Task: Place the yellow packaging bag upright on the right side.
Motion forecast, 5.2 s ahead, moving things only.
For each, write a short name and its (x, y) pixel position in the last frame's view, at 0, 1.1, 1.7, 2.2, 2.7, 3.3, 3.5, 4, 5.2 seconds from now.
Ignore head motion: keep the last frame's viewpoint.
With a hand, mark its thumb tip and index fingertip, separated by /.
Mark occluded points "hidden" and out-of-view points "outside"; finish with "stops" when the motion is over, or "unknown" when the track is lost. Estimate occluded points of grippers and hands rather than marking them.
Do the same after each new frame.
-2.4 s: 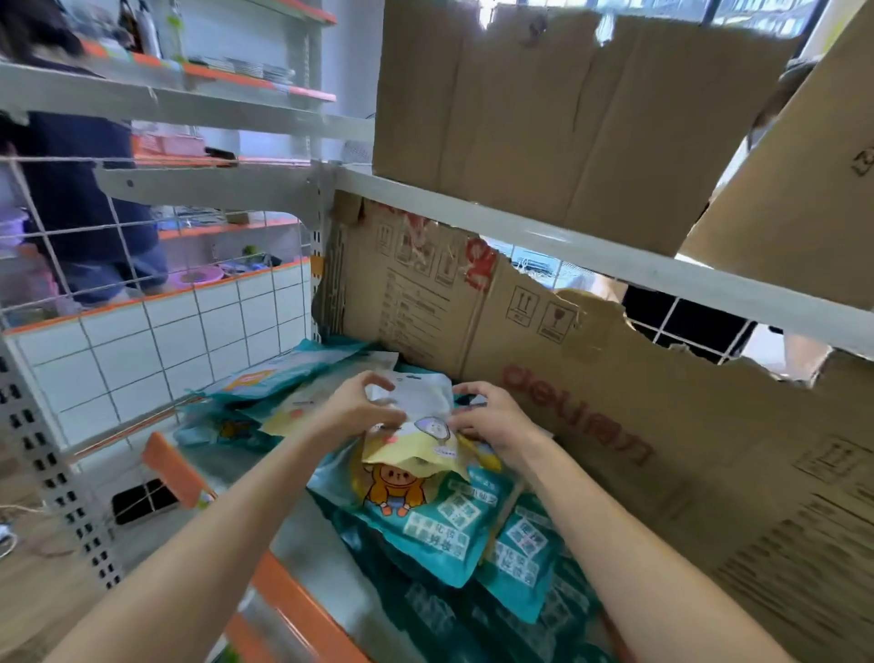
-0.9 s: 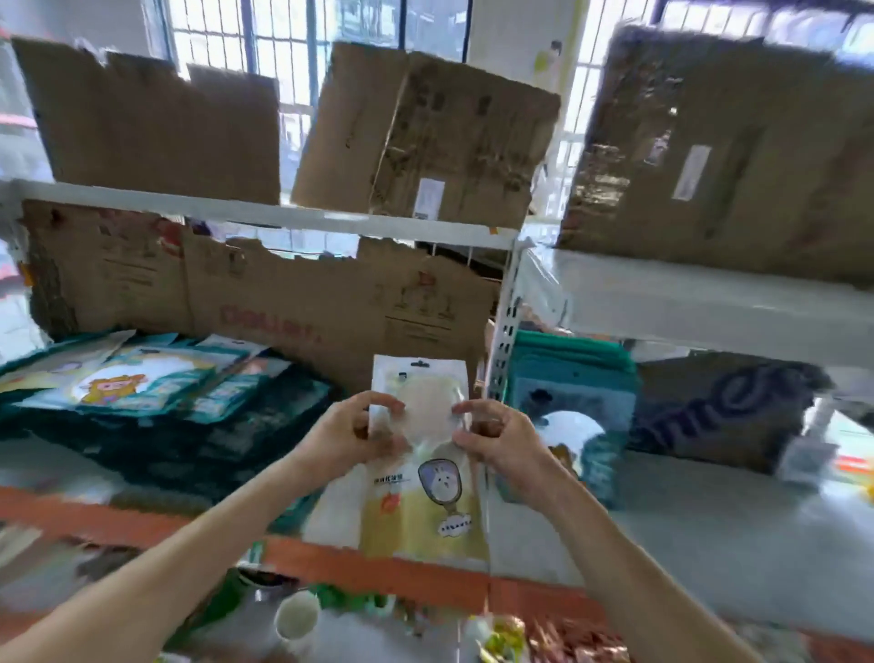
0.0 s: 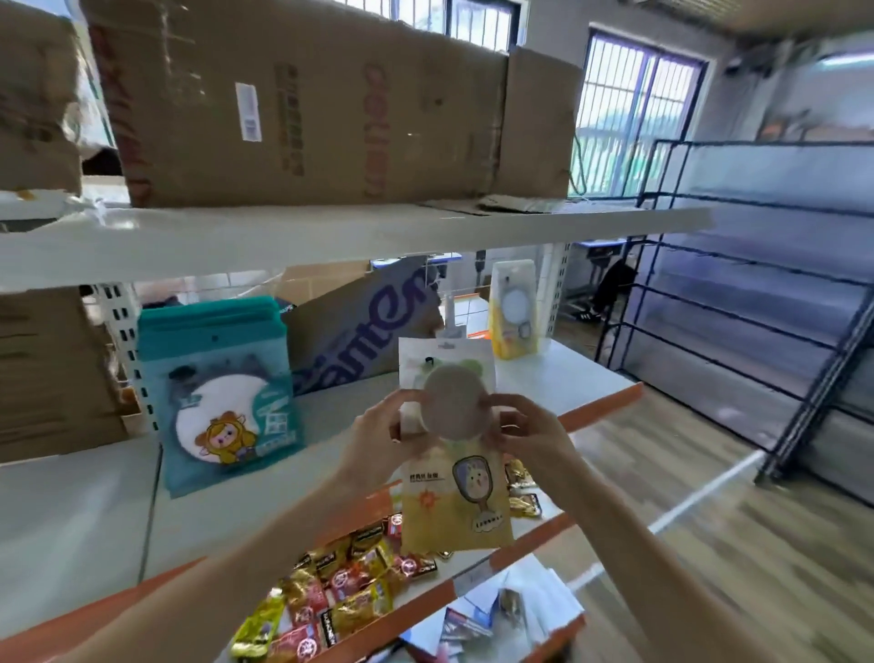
yellow packaging bag with green mirror: (452, 444) (549, 341) (548, 307) (542, 298) stops
left hand: (439, 437)/(432, 400) (529, 350)/(526, 331) (522, 320)/(522, 301) (510, 317)/(516, 291) (512, 333)/(514, 299) (511, 334)/(511, 295) (508, 321)/(497, 293) (508, 331)/(513, 297) (431, 377)/(408, 366)
right hand: (487, 445)/(477, 407) (561, 356)/(555, 330) (541, 320)/(539, 305) (534, 312)/(531, 292) (527, 333)/(533, 296) (524, 332)/(525, 294) (524, 331)/(526, 294) (525, 332)/(527, 295) (441, 377)/(424, 353)

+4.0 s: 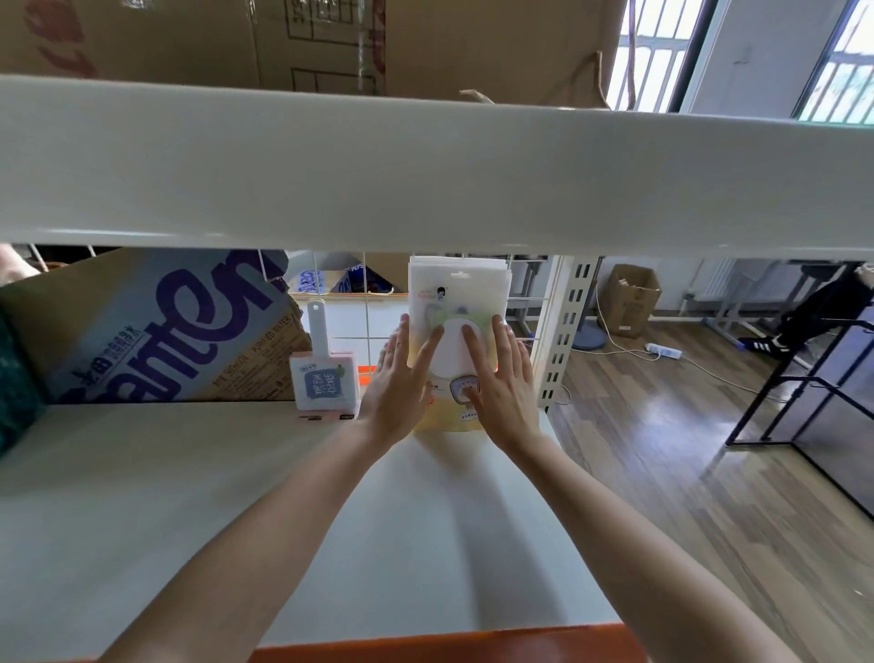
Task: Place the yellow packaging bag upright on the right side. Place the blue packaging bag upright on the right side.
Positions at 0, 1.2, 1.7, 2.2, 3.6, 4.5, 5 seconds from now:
yellow packaging bag with green mirror: (455, 349) (472, 351) stops
left hand: (426, 385)/(436, 327) (24, 485)/(22, 444) outside unknown
right hand: (468, 392)/(476, 327) (110, 475)/(104, 416) outside outside outside outside outside

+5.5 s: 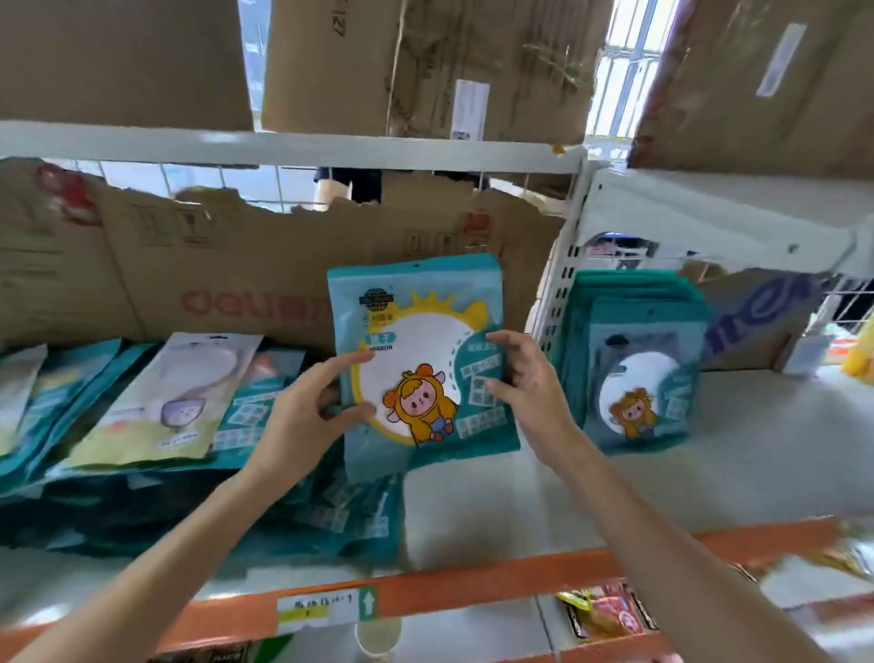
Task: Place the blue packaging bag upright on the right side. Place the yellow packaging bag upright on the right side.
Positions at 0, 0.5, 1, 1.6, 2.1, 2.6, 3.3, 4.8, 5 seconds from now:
blue packaging bag with yellow spiky mirror: (423, 366) (641, 387) (661, 380) (653, 378) stops
yellow packaging bag with pink mirror: (171, 399) (171, 399) (171, 399) (171, 399) (171, 399) (171, 399) (171, 399) (197, 407) (212, 395)
left hand: (375, 407)/(374, 356) (584, 424)/(600, 381) (611, 419)/(617, 373) (619, 430)/(608, 374) (610, 426)/(608, 372) (609, 437)/(598, 387) (234, 470)/(219, 428) (142, 423)/(131, 383) (130, 389)/(129, 361)
right hand: (482, 386)/(485, 344) (675, 409)/(685, 373) (696, 407)/(692, 375) (663, 425)/(693, 373) (667, 422)/(696, 370) (661, 428)/(674, 383) (395, 437)/(384, 390) (191, 401)/(186, 364) (212, 389)/(199, 348)

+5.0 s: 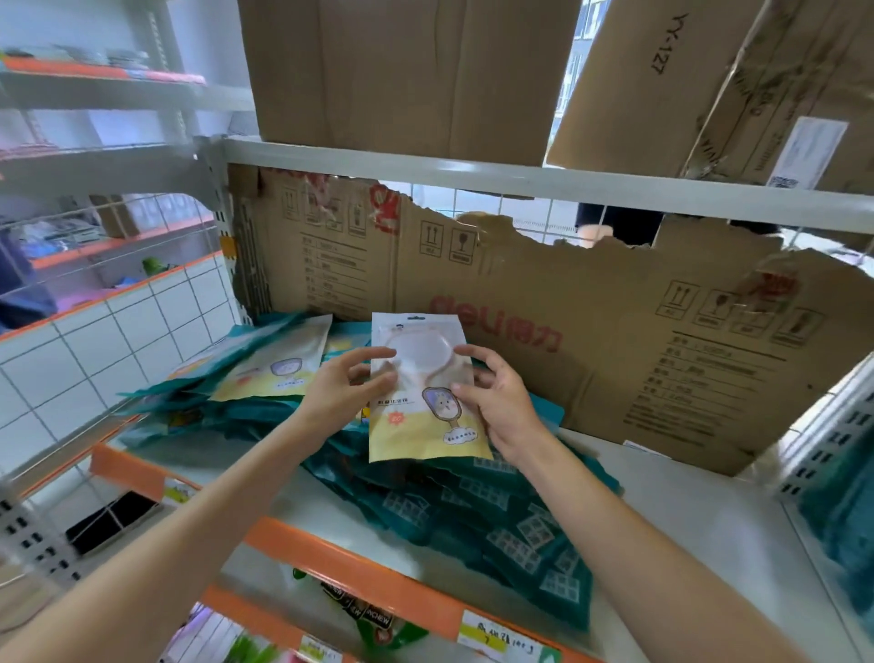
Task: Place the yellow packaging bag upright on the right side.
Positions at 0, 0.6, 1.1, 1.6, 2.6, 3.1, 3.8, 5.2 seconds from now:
yellow packaging bag with pink mirror: (423, 387) (589, 462) outside outside outside outside outside outside
left hand: (396, 374)/(398, 350) (606, 472)/(614, 446) outside unknown
right hand: (448, 391)/(450, 354) (661, 488)/(662, 448) outside unknown

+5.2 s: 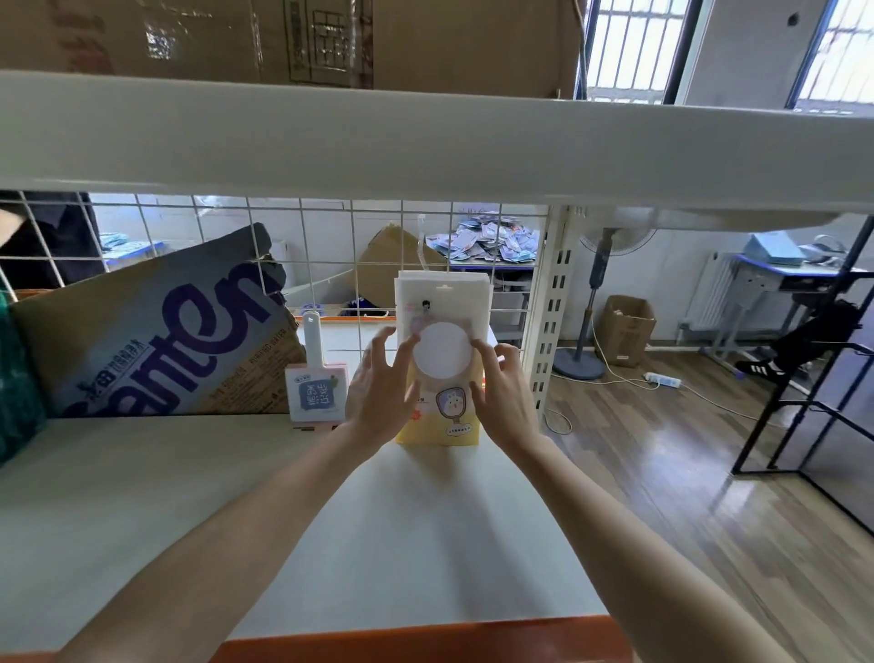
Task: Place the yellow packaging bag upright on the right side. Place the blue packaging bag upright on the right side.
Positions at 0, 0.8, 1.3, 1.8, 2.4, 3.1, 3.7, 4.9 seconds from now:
yellow packaging bag with pink mirror: (442, 362) (459, 355) hidden hidden hidden hidden hidden hidden
left hand: (416, 395)/(410, 346) (149, 507)/(149, 464) outside unknown
right hand: (474, 390)/(475, 343) (234, 474)/(223, 428) outside outside outside outside outside outside

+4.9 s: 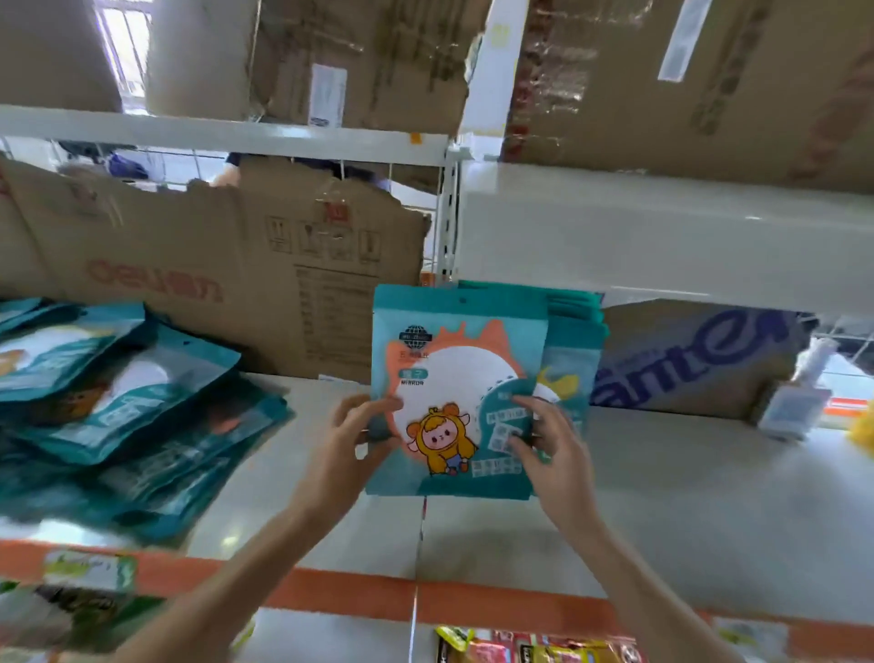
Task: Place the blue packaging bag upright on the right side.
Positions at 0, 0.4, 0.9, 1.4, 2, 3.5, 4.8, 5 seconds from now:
blue packaging bag with orange mirror: (455, 392) (519, 416) (516, 408) (519, 407) (519, 402) hidden hidden hidden
blue packaging bag with yellow round mirror: (55, 353) (55, 353) (55, 353) (55, 353) (55, 353) outside outside outside
left hand: (391, 443)/(401, 408) (461, 460)/(468, 422) (472, 462)/(472, 415) (485, 470)/(471, 416) (473, 466)/(473, 422) outside outside/(4, 408) outside
right hand: (508, 439)/(510, 398) (565, 466)/(569, 430) (565, 457)/(572, 421) (543, 483)/(567, 423) (543, 479)/(543, 425) (79, 365)/(94, 344) (102, 384)/(102, 365) (129, 388)/(123, 366)

